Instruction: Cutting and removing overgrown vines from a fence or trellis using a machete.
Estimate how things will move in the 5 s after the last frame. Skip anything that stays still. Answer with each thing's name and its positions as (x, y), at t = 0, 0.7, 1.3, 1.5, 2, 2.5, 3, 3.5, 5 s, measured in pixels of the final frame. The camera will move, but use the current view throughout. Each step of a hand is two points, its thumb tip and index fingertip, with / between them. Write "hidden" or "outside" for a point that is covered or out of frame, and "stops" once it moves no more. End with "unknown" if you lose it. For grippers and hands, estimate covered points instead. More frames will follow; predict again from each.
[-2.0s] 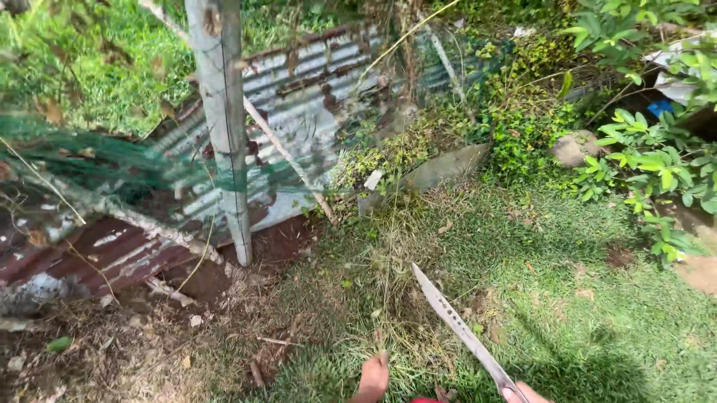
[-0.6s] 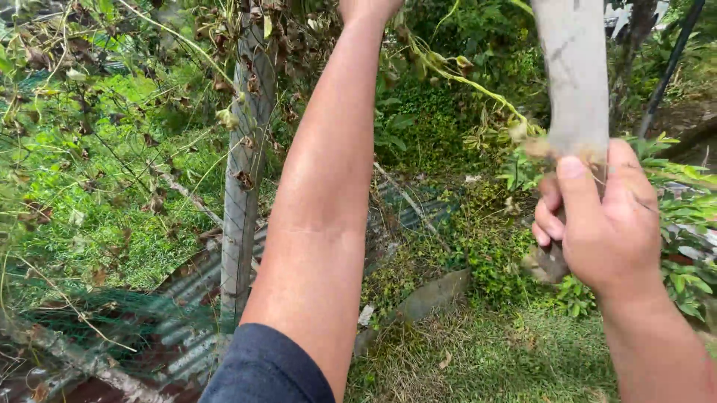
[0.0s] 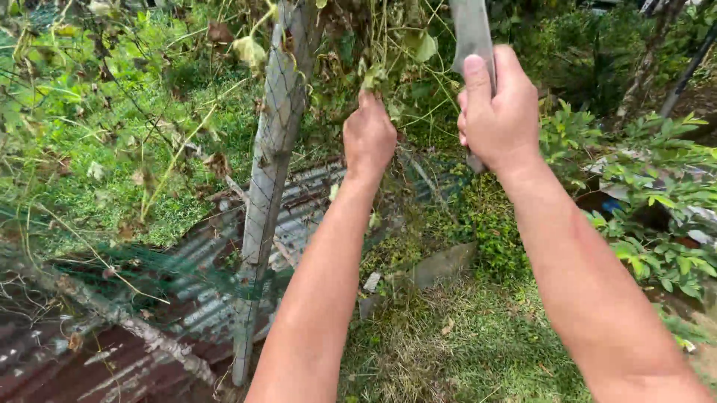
machete with perforated steel blade: (473, 39) (370, 59) (426, 267) (454, 340) outside outside outside outside outside
tangle of partly dried vines: (375, 76) (362, 142) (367, 330) (379, 357) outside stops
left hand: (373, 104)/(364, 98) (337, 108)/(342, 135) (369, 345)/(367, 356) (393, 371)/(387, 382) outside outside outside outside outside
right hand: (475, 52)/(475, 68) (376, 83)/(388, 70) (453, 306)/(461, 307) (483, 380)/(490, 382) outside outside outside outside outside

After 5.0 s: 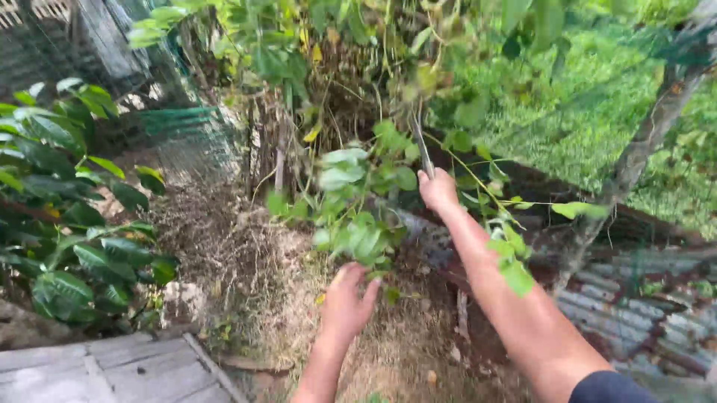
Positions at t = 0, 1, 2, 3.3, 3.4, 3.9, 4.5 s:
machete with perforated steel blade: (422, 151) (428, 89) (410, 207) (420, 330) (424, 339) (448, 388) (427, 341)
leafy green branch: hidden hidden hidden (546, 300) (501, 344) (405, 389) (405, 389)
left hand: (379, 290)/(371, 276) (380, 266)/(373, 256) (374, 266)/(369, 256) (408, 278)/(407, 270) (426, 288)/(427, 280) (429, 350)/(427, 341) (428, 354)/(429, 350)
right hand: (419, 180)/(428, 186) (436, 148)/(434, 158) (419, 241)/(427, 256) (413, 335)/(416, 354) (407, 366)/(411, 382) outside (423, 357)/(433, 369)

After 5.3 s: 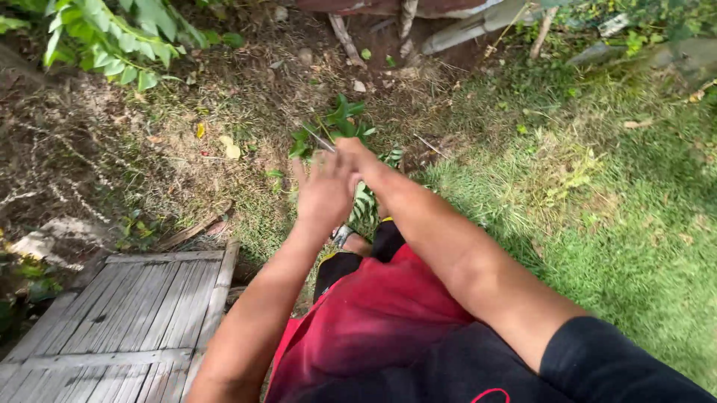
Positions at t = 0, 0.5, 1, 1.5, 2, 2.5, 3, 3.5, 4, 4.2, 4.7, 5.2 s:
machete with perforated steel blade: (319, 140) (251, 76) outside hidden outside hidden outside hidden hidden hidden hidden outside
left hand: (367, 191)/(370, 163) (360, 195)/(352, 158) (138, 48)/(117, 44) outside unknown
right hand: (324, 151)/(334, 157) (286, 116)/(301, 120) outside unknown

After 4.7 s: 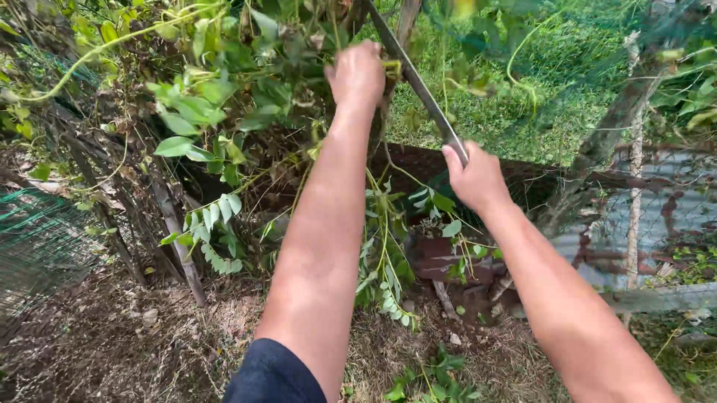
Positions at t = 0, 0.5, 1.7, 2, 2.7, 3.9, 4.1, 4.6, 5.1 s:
machete with perforated steel blade: (417, 84) (413, 158) (393, 186) (379, 218) (481, 218) (477, 112) (434, 184) (457, 261) (427, 256)
bundle of branches with pale green leaves: (274, 95) (277, 178) (269, 217) (262, 258) (324, 222) (319, 234) (312, 240) (316, 270) (346, 276)
left hand: (368, 56)/(367, 58) (334, 180)/(329, 187) (338, 189)/(337, 189) (330, 229)/(326, 229) (385, 170)/(374, 157) (381, 199)/(375, 186) (377, 209)/(373, 199) (389, 293)/(386, 290) (439, 329)/(440, 323)
right hand: (449, 144)/(458, 152) (432, 219)/(439, 225) (425, 227)/(433, 232) (410, 266)/(420, 270) (501, 292)/(506, 301) (496, 177)/(505, 182) (470, 220)/(481, 225) (480, 295)/(488, 302) (486, 316)/(491, 309)

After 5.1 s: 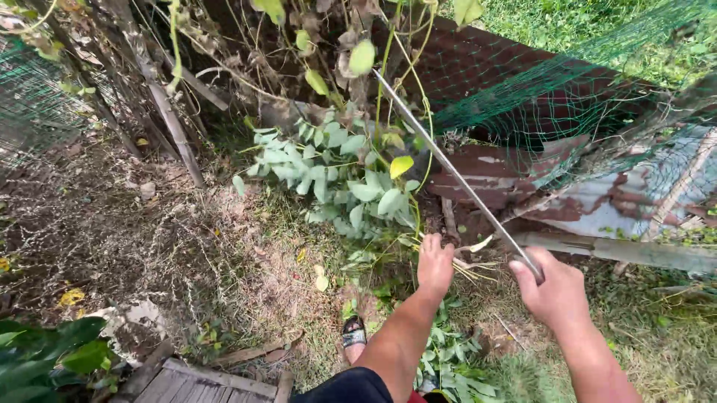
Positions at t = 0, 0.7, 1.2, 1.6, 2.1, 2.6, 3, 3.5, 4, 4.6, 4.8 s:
machete with perforated steel blade: (459, 179) (492, 242) (511, 280) (421, 235) outside outside outside (264, 4) (291, 49) (371, 161) (382, 132)
bundle of branches with pale green leaves: (353, 185) (421, 298) (403, 283) stops
bunch of thin yellow-green vine stems: hidden hidden hidden hidden outside outside outside (231, 160) outside outside outside
left hand: (446, 255)/(449, 250) (503, 346)/(505, 338) (472, 308)/(466, 302) (333, 216)/(316, 214) outside outside outside (234, 168)/(240, 175) outside outside outside
right hand: (515, 263)/(523, 255) (546, 340)/(566, 350) (538, 325)/(545, 339) (464, 299)/(469, 304) (442, 160)/(424, 176) outside/(404, 2) outside (313, 79)/(326, 86) (315, 103)/(327, 120) (392, 223)/(395, 222) (403, 212)/(406, 219)

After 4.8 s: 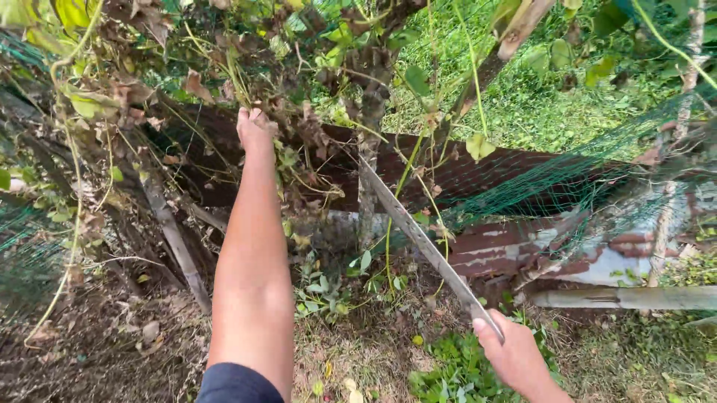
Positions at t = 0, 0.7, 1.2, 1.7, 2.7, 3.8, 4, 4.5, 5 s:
machete with perforated steel blade: (431, 252) (265, 138) (258, 168) (289, 194) (286, 297) (200, 212) (334, 285) (317, 227) (381, 307)
bunch of thin yellow-green vine stems: (244, 101) (230, 154) (247, 198) (238, 231) (190, 276) (214, 288) (251, 351) (286, 344) (301, 363)
left hand: (253, 106)/(250, 113) (244, 161)/(236, 162) (270, 214)/(268, 208) (250, 231)/(265, 240) (200, 279)/(213, 284) (231, 310)/(238, 311) (263, 368)/(264, 362) (302, 359)/(310, 370) (316, 374)/(320, 387)
right hand: (477, 327)/(479, 331) (344, 204)/(361, 208) (300, 208)/(321, 211) (336, 245)/(355, 247) (357, 348)/(370, 345) (260, 249)/(277, 252) (348, 304)/(364, 308) (354, 274)/(363, 272) (399, 332)/(414, 340)

